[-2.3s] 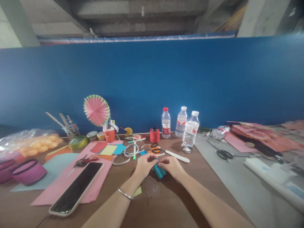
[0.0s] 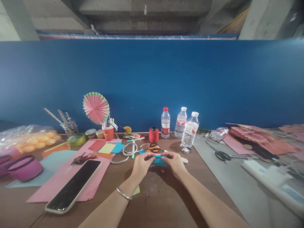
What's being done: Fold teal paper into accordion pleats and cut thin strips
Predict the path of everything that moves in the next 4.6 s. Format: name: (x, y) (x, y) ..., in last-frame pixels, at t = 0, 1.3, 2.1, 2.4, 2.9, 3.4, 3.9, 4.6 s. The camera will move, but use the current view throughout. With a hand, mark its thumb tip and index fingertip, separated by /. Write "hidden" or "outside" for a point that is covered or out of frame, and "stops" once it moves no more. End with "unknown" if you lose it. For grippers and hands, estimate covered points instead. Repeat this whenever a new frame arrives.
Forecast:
right hand: (161, 158)/(161, 155) (160, 160)/(159, 159) (160, 160)/(160, 161) (160, 160)/(160, 160) (162, 159)/(161, 160) (163, 156)/(163, 158) (162, 157)/(161, 158) (162, 159)/(161, 162)

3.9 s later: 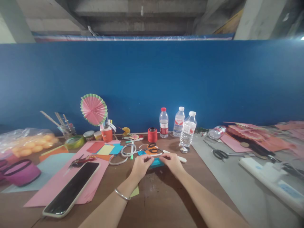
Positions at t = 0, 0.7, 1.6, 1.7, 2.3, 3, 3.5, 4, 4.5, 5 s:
left hand: (153, 158)/(154, 161) (154, 160)/(154, 161) (149, 155)/(152, 156) (152, 159)/(152, 158) (152, 161)/(153, 158) (153, 161)/(152, 160) (150, 160)/(152, 158) (149, 158)/(152, 157) (152, 159)/(152, 155) (152, 158)/(152, 159)

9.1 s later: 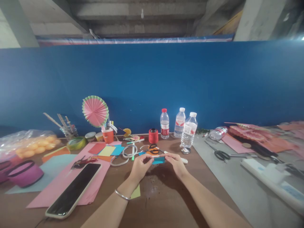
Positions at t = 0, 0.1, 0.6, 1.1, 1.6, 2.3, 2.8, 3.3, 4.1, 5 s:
right hand: (165, 157)/(161, 157) (163, 159)/(160, 156) (162, 162)/(158, 160) stops

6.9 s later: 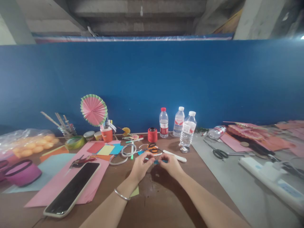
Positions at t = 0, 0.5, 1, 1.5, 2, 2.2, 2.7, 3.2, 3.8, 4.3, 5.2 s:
right hand: (161, 161)/(160, 163) (162, 157)/(162, 159) (160, 158)/(159, 156) (161, 158)/(159, 158) (159, 161)/(157, 159) (159, 160)/(158, 161) (159, 161)/(158, 162) (159, 160)/(158, 162) (160, 160)/(159, 161) (160, 159)/(159, 161) (160, 159)/(158, 159)

